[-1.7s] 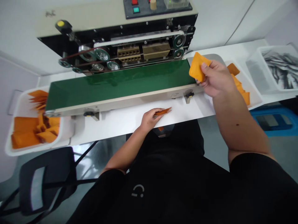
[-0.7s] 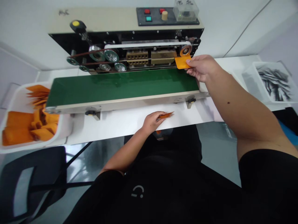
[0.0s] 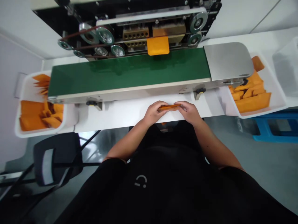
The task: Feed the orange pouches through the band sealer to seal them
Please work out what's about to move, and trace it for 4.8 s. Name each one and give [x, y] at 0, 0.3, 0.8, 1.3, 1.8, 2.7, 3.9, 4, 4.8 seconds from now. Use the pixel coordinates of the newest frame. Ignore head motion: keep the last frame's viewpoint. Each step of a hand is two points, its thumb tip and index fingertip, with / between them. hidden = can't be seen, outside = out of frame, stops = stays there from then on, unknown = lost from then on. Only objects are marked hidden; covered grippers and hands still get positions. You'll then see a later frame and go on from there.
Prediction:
orange pouch: hidden [178, 102] [184, 99] [228, 57] [213, 36] [102, 54] stops
orange pouch: hidden hidden hidden hidden hidden hidden [190, 100] [192, 102] [220, 43]
right hand: [178, 108]/[175, 104] [182, 104]/[180, 103] [187, 102]/[187, 100] [224, 69]/[228, 69] [214, 48]/[217, 45] [178, 111]/[176, 101] [187, 102]/[189, 98] [190, 103]/[191, 100] [220, 50]/[230, 44]

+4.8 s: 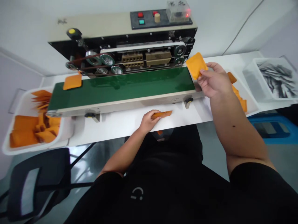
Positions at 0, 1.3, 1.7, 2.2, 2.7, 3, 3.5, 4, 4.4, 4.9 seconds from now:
orange pouch: [197, 65] [159, 66] [159, 66] [159, 66] [159, 66] [159, 66] [159, 66] [159, 66] hidden hidden
orange pouch: hidden hidden hidden [175, 109] [176, 115] [179, 107] [195, 66] [190, 61] [174, 64] [155, 67]
right hand: [199, 69]/[205, 65] [179, 103]/[177, 101] [172, 119]/[172, 119] [176, 114]/[179, 108] [182, 114]/[184, 104] [185, 107]/[184, 97] [203, 74]/[207, 71] [197, 68]/[199, 66] [180, 67]/[183, 66] [170, 118]/[169, 111]

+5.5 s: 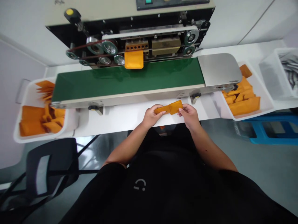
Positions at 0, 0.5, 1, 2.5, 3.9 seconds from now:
stack of orange pouches: [162, 110] [162, 110] [165, 113] [165, 112] [169, 113]
orange pouch: [176, 107] [179, 105] [181, 106] [199, 49] [133, 59]
right hand: [179, 109]/[179, 108] [180, 109]/[186, 98] [182, 111]/[189, 107] [204, 53]/[203, 51] [174, 111]/[174, 111]

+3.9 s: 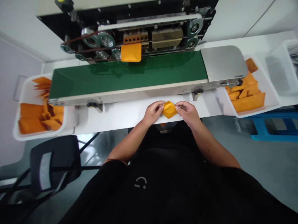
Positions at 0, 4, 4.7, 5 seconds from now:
stack of orange pouches: [169, 110] [75, 60] [75, 60] hidden
stack of orange pouches: hidden [217, 97] [173, 105] [171, 104]
left hand: [163, 107]/[165, 104] [168, 112]/[167, 104] [163, 107]/[162, 103] [162, 106]/[160, 101]
right hand: [175, 108]/[175, 108] [213, 101]/[225, 89] [173, 107]/[174, 103] [171, 108]/[172, 103]

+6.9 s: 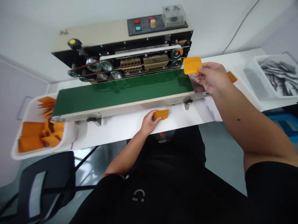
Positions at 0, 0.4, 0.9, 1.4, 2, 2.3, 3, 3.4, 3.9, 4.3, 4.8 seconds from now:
orange pouch: [192, 65] [178, 64] [157, 69] [157, 69] [157, 69] [157, 69] [157, 69] [157, 69] hidden hidden hidden
orange pouch: hidden hidden hidden hidden [172, 112] [195, 75] [175, 66] [158, 70] stops
orange pouch: hidden hidden hidden hidden hidden hidden hidden hidden hidden [168, 111] [194, 65]
right hand: [197, 67]/[197, 67] [183, 66]/[182, 65] [174, 102]/[174, 100] [165, 118]/[166, 117] [175, 115]/[176, 115] [197, 82]/[201, 78] [180, 66]/[181, 63] [171, 107]/[170, 103] [166, 117]/[167, 119] [172, 114]/[171, 116] [202, 73]/[200, 72]

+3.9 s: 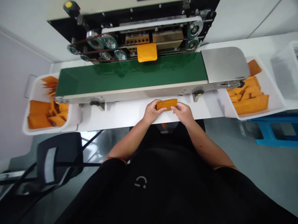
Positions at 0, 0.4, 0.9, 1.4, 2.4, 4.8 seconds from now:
stack of orange pouches: [167, 105] [162, 106] [165, 107] [165, 107] [164, 104] [133, 50]
orange pouch: hidden [173, 102] [214, 46] [192, 45] [144, 51] hidden
right hand: [171, 108]/[172, 110] [179, 105]/[177, 107] [222, 57]/[220, 55] [198, 47]/[198, 49] [168, 108]/[169, 109] [242, 70]/[250, 72]

